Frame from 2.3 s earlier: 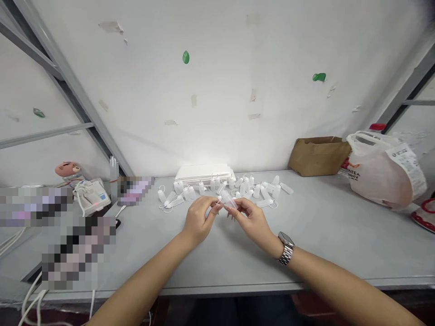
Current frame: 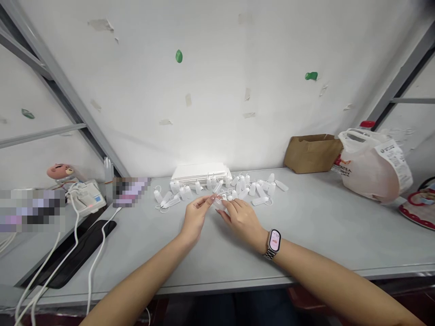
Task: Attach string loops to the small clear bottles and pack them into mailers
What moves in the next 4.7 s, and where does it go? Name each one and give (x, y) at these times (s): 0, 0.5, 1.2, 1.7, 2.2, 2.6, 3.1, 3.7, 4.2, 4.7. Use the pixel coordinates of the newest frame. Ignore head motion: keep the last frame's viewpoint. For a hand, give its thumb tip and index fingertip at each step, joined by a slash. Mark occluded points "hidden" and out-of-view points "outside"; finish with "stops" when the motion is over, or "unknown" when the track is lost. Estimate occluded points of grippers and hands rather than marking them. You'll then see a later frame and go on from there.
small clear bottle: (219, 205) (219, 208) (219, 199) (230, 187) (225, 193) (223, 197) (222, 197) (221, 200) stops
left hand: (214, 196)/(217, 196) (218, 200)/(222, 200) (201, 187)/(211, 188) (209, 203)/(220, 199) (205, 200)/(209, 199) (203, 201)/(209, 200) (203, 200)/(208, 200) (208, 194)/(212, 187) (210, 195)/(210, 190) (211, 195)/(212, 193)
right hand: (221, 211)/(221, 205) (219, 214)/(218, 213) (221, 207)/(222, 206) (232, 192)/(232, 190) (228, 199)/(227, 198) (226, 202)/(226, 199) (226, 203)/(226, 199) (225, 205)/(224, 200) (223, 208)/(222, 206) (223, 209)/(223, 206)

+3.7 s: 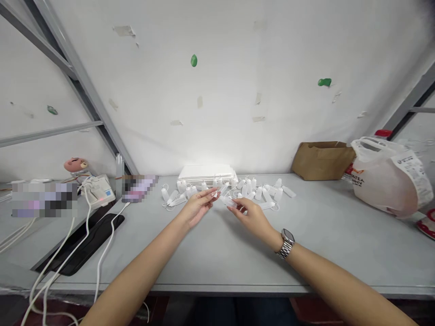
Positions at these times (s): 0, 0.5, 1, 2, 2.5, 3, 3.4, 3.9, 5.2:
white string loop: (215, 195) (217, 196) (217, 198) (220, 199) (220, 200) (217, 206) (220, 204) (226, 212) (217, 207)
right hand: (231, 207)/(230, 202) (229, 210)/(228, 208) (229, 211)/(229, 208) (228, 211)/(228, 214) (227, 213)/(231, 209) (233, 201)/(230, 211) (229, 205)/(228, 208) (234, 200)/(231, 211) (225, 211)/(229, 206)

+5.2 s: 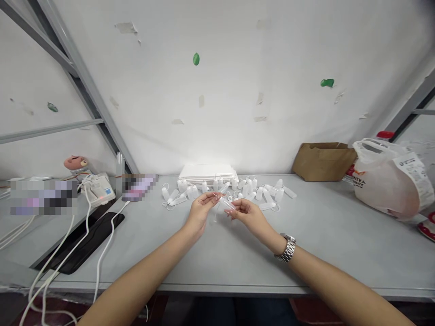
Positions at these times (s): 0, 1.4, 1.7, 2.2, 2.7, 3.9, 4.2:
white string loop: (218, 206) (220, 192) (215, 206) (219, 193) (222, 195) stops
left hand: (220, 197)/(220, 194) (212, 190)/(218, 193) (221, 196)/(225, 199) (213, 190)/(215, 187) (218, 195)/(220, 191) (214, 190)/(223, 193) (214, 190)/(223, 194)
right hand: (226, 211)/(230, 206) (236, 199)/(231, 210) (231, 207)/(227, 223) (237, 198)/(233, 213) (239, 197)/(237, 215) (237, 201)/(236, 215) (236, 201)/(238, 216)

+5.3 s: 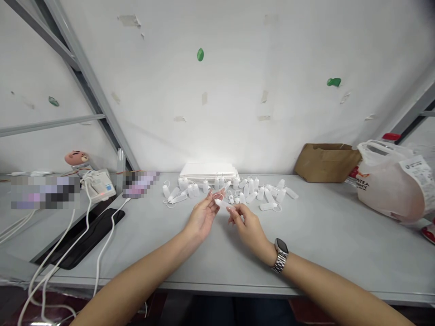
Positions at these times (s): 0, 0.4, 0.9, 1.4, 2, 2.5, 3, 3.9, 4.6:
small clear bottle: (224, 206) (224, 206) (225, 202) (225, 203) (234, 203) (238, 202) (245, 198) (252, 198) hidden
small clear bottle: (292, 193) (292, 193) (292, 193) (292, 193) (292, 193) (292, 193) (292, 193) (290, 191) (245, 195)
white string loop: (217, 197) (218, 197) (219, 193) (219, 193) (229, 202) (231, 200) hidden hidden hidden
left hand: (213, 193)/(218, 195) (215, 194)/(218, 194) (206, 184)/(221, 188) (215, 188)/(223, 192) (217, 191)/(219, 188) (217, 193)/(212, 181) (211, 188)/(216, 185) (232, 214)/(234, 204) (225, 206)/(227, 202)
right hand: (230, 208)/(229, 216) (229, 210)/(228, 216) (231, 203)/(230, 210) (230, 207)/(229, 210) (230, 207)/(231, 200) (236, 204)/(234, 201) (245, 199)/(244, 196) (293, 194)/(294, 194) (245, 197)/(245, 193)

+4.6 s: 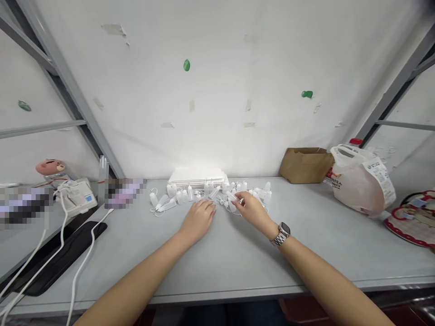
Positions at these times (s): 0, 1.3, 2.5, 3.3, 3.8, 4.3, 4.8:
small clear bottle: (233, 198) (228, 202) (220, 207) (222, 204) (221, 207) (221, 210) (222, 206)
white string loop: hidden (220, 214) (213, 204) (218, 209) (216, 202) stops
left hand: (214, 211)/(217, 207) (212, 212)/(213, 214) (212, 201)/(213, 200) (216, 204)/(218, 200) (215, 202)/(216, 198) (215, 204)/(218, 203) (214, 201)/(221, 205)
right hand: (234, 201)/(234, 197) (230, 204)/(229, 201) (223, 212)/(222, 206) (223, 210)/(224, 205) (222, 214)/(220, 206) (220, 216)/(221, 214) (225, 205)/(226, 216)

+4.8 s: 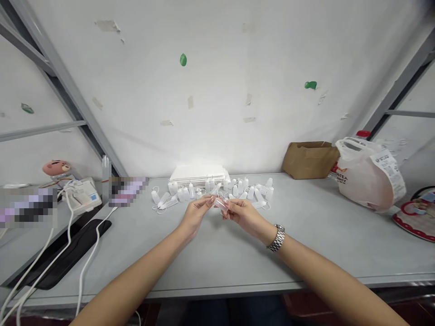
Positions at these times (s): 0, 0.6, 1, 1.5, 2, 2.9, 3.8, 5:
left hand: (214, 199)/(221, 202) (211, 197)/(214, 195) (213, 199)/(218, 199) (213, 197)/(219, 199) (213, 198)/(215, 195) (216, 203)/(220, 203) (215, 200)/(218, 205) (212, 205)/(220, 199)
right hand: (225, 202)/(226, 213) (221, 206)/(218, 204) (222, 209)/(219, 211) (224, 203)/(221, 215) (220, 209)/(219, 207) (218, 212)/(223, 225) (218, 213)/(220, 224) (227, 202)/(222, 211)

